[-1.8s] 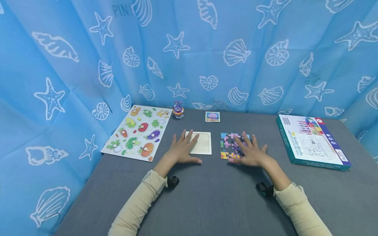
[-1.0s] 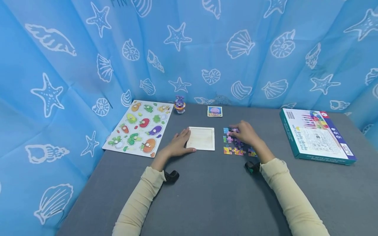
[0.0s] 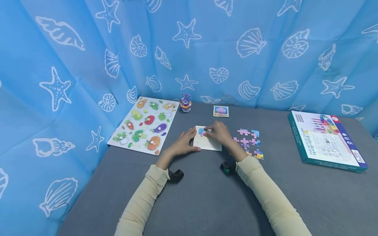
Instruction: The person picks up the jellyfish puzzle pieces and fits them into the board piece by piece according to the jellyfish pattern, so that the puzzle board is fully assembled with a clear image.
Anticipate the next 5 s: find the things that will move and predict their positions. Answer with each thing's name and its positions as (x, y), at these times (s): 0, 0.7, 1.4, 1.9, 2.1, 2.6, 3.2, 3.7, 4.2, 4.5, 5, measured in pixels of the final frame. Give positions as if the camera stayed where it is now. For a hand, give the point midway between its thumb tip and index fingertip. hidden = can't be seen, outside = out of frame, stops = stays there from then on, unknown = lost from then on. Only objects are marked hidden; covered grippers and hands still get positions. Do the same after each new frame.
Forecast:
pink and light blue edge puzzle piece: (243, 132) (243, 132) (244, 131) (241, 129) (231, 126) (208, 132) stops
right hand: (208, 131) (222, 128) (250, 131) (248, 129) (238, 128) (215, 132) (212, 132) (214, 130) (257, 128) (263, 133) (259, 131)

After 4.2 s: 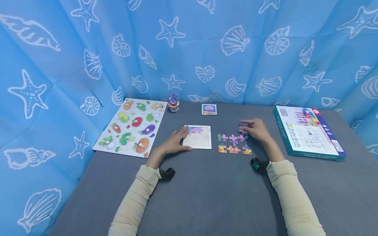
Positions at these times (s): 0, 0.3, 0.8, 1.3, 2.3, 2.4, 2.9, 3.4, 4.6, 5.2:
light blue corner puzzle piece: (243, 130) (244, 130) (240, 128) (210, 130) (205, 130) stops
green and pink edge puzzle piece: (223, 138) (223, 138) (223, 138) (223, 138) (223, 138) (223, 138) (223, 138) (220, 133) (189, 136) (190, 136)
right hand: (244, 125) (251, 129) (246, 128) (217, 129) (210, 130) (214, 129) (228, 137) (224, 133) (192, 135) (207, 128)

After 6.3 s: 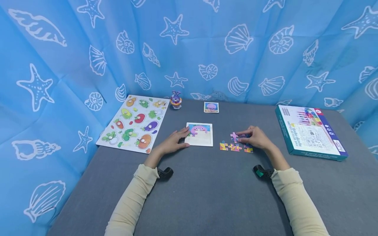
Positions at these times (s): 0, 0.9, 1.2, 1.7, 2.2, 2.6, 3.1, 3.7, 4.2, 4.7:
pink jellyfish face puzzle piece: (234, 137) (199, 133) stops
pink and deep blue edge puzzle piece: (245, 136) (245, 136) (245, 136) (245, 136) (245, 136) (245, 137) (244, 134) (210, 132) (206, 133) (207, 134)
right hand: (241, 137) (207, 132) (204, 133) (203, 133) (235, 128) (252, 137) (251, 135) (217, 132) (210, 134) (214, 134)

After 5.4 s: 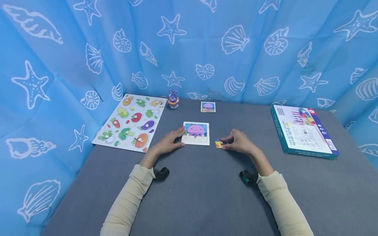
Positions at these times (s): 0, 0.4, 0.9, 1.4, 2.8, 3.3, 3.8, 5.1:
yellow and orange corner puzzle piece: (219, 144) (218, 141) (194, 137) (187, 139) stops
orange and pink edge puzzle piece: (232, 146) (232, 146) (232, 146) (232, 146) (232, 146) (231, 146) (225, 142) (195, 138)
right hand: (225, 144) (224, 141) (200, 138) (193, 138) (227, 139) (237, 146) (231, 142) (198, 140)

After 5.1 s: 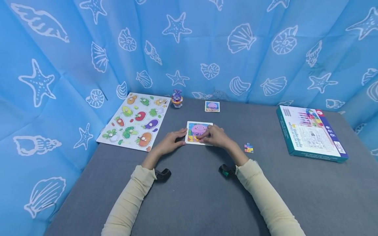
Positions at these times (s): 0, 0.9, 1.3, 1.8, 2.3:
blue and yellow corner puzzle piece: (249, 148) (249, 148) (249, 148) (243, 143) (214, 137)
right hand: (202, 140) (227, 137) (256, 148) (249, 144) (223, 138)

